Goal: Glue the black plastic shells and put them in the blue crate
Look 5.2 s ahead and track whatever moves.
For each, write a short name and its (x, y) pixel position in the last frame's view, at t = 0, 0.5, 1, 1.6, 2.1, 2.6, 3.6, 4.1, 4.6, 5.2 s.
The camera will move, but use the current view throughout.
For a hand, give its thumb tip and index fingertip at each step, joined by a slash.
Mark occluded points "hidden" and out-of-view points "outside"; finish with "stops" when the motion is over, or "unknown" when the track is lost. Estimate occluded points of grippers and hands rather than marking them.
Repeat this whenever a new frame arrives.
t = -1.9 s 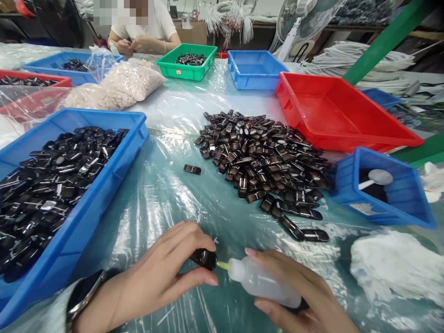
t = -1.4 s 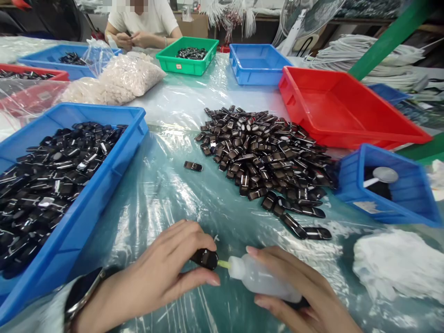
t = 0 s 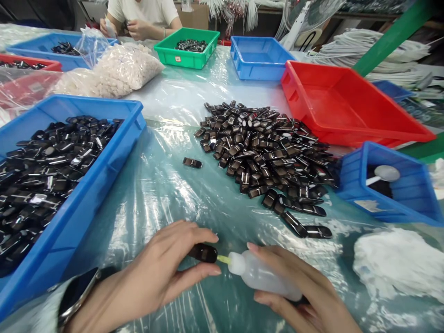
translucent glue bottle with yellow nozzle: (264, 275) (266, 272) (266, 272) (266, 271) (266, 270) (267, 218) (257, 216) (257, 216) (257, 216) (262, 229)
black plastic shell: (204, 253) (207, 248) (207, 251) (206, 252) (206, 250) (193, 221) (204, 258) (214, 289) hidden hidden
black plastic shell: (192, 163) (192, 163) (192, 163) (192, 163) (192, 163) (192, 163) (192, 163) (192, 163) (192, 163) (204, 187)
left hand: (215, 268)/(218, 242) (210, 258)/(222, 241) (210, 262)/(221, 237) (211, 264)/(219, 246) (210, 260)/(219, 243) (197, 220)/(206, 222) (207, 269)/(214, 262) (224, 307)/(224, 279) (129, 179)/(136, 137) (209, 192)/(211, 187)
right hand: (260, 284)/(247, 248) (260, 283)/(248, 246) (261, 282)/(249, 247) (264, 280)/(250, 245) (261, 282)/(250, 245) (259, 225)/(257, 204) (228, 271)/(231, 276) (219, 287)/(227, 282) (272, 242)/(290, 214) (258, 234)/(256, 217)

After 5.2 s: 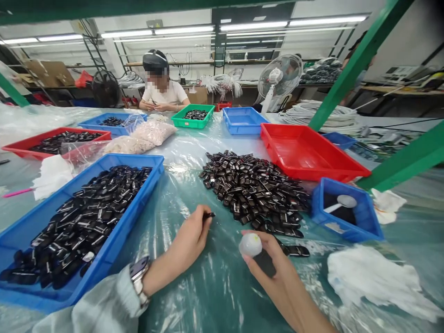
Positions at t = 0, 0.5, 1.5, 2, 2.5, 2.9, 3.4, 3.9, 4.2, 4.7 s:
translucent glue bottle with yellow nozzle: (250, 245) (261, 250) (253, 275) (251, 273) (251, 272) (250, 272) (250, 272) (251, 268) stops
black plastic shell: (208, 216) (203, 257) (207, 260) (207, 264) (206, 266) (205, 267) (205, 264) (208, 258) stops
left hand: (212, 219)/(213, 215) (219, 249)/(205, 266) (211, 263)/(221, 256) (210, 269)/(222, 259) (211, 272)/(221, 261) (211, 273)/(221, 261) (212, 271)/(220, 255) (204, 260)/(217, 244) (204, 261)/(218, 248) (204, 264)/(217, 251)
right hand: (248, 249)/(246, 237) (258, 254)/(254, 241) (245, 291)/(240, 257) (245, 290)/(238, 258) (246, 288)/(237, 256) (246, 290)/(237, 257) (245, 292)/(237, 257) (247, 285)/(239, 255) stops

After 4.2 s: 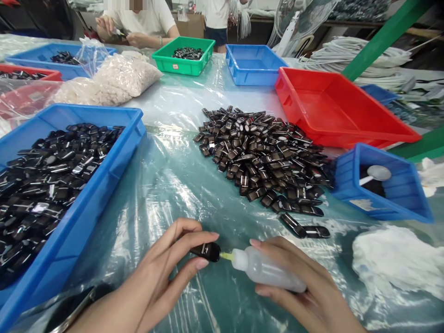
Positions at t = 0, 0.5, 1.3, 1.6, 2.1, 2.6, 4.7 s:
translucent glue bottle with yellow nozzle: (269, 268) (270, 266) (287, 239) (255, 224) stops
black plastic shell: (206, 251) (205, 252) (187, 219) (184, 217) (186, 224) (191, 232) hidden
left hand: (200, 253)/(220, 239) (201, 257)/(219, 243) (190, 223)/(197, 212) (186, 218)/(193, 209) (188, 227)/(198, 216) (191, 237)/(203, 223) (135, 200)/(133, 165)
right hand: (257, 279)/(249, 245) (258, 278)/(249, 246) (274, 248)/(278, 224) (254, 235)/(266, 219) (207, 262)/(194, 267) (204, 265)/(196, 261) (252, 242)/(267, 206)

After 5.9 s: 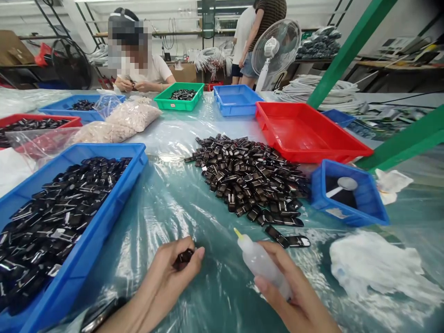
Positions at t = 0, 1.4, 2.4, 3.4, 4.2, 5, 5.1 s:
translucent glue bottle with yellow nozzle: (264, 266) (261, 288) (260, 290) (257, 282) (261, 279) stops
black plastic shell: (184, 257) (202, 267) (202, 270) (203, 271) (206, 258) stops
left hand: (203, 247)/(184, 267) (207, 271)/(215, 265) (208, 276)/(215, 266) (210, 279)/(216, 262) (200, 257)/(213, 244) (200, 258)/(214, 254) (199, 258)/(214, 255)
right hand: (255, 268)/(248, 252) (249, 304)/(241, 261) (255, 302)/(244, 266) (254, 305)/(241, 265) (254, 292)/(245, 257) stops

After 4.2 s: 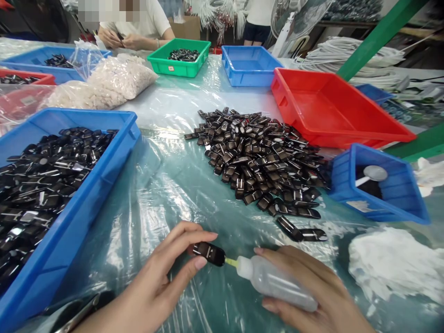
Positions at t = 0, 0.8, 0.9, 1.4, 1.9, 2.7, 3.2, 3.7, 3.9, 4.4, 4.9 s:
translucent glue bottle with yellow nozzle: (276, 281) (276, 280) (276, 280) (291, 248) (270, 237) (270, 237) (270, 237) (270, 237) (268, 235) (273, 245) (270, 247)
black plastic shell: (210, 253) (209, 254) (209, 255) (196, 232) (177, 213) (193, 246) (191, 258) hidden hidden hidden hidden
left hand: (203, 251)/(219, 237) (203, 252)/(219, 248) (202, 252)/(219, 249) (191, 231)/(202, 225) (176, 217)/(184, 209) (192, 246)/(202, 242) (194, 255)/(212, 254) (104, 224)/(65, 168) (203, 216)/(210, 194) (224, 175)/(226, 164) (219, 180)/(222, 168)
right hand: (264, 290)/(256, 253) (266, 289)/(257, 254) (266, 290)/(255, 254) (280, 256)/(276, 229) (292, 262)/(298, 258) (209, 246)/(209, 253) (204, 257)/(209, 251) (272, 241)/(293, 204) (257, 239)/(255, 220) (262, 251)/(258, 229) (260, 251)/(256, 230)

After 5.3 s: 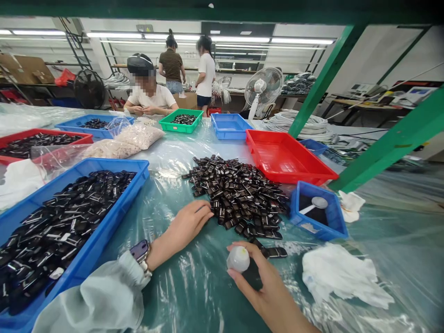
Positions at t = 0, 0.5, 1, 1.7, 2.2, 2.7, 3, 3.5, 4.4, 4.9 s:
translucent glue bottle with yellow nozzle: (239, 259) (239, 263) (239, 263) (239, 278) (237, 281) (234, 282) (235, 284) (233, 282) stops
black plastic shell: hidden (184, 238) (191, 240) (187, 251) (190, 255) (191, 265) (191, 266) stops
left hand: (214, 214)/(216, 207) (194, 217)/(195, 233) (200, 234)/(202, 244) (195, 251)/(200, 249) (197, 259)/(204, 254) (198, 269)/(207, 262) (199, 272)/(208, 263) (198, 272)/(206, 265) (197, 275)/(205, 267) (199, 275)/(204, 261)
right hand: (234, 265)/(231, 247) (233, 270)/(230, 250) (233, 270)/(232, 251) (231, 289)/(224, 259) (230, 289)/(223, 261) (229, 295)/(219, 259) (230, 299)/(219, 262) (228, 295)/(218, 261) (227, 295)/(217, 263) (227, 290)/(218, 261)

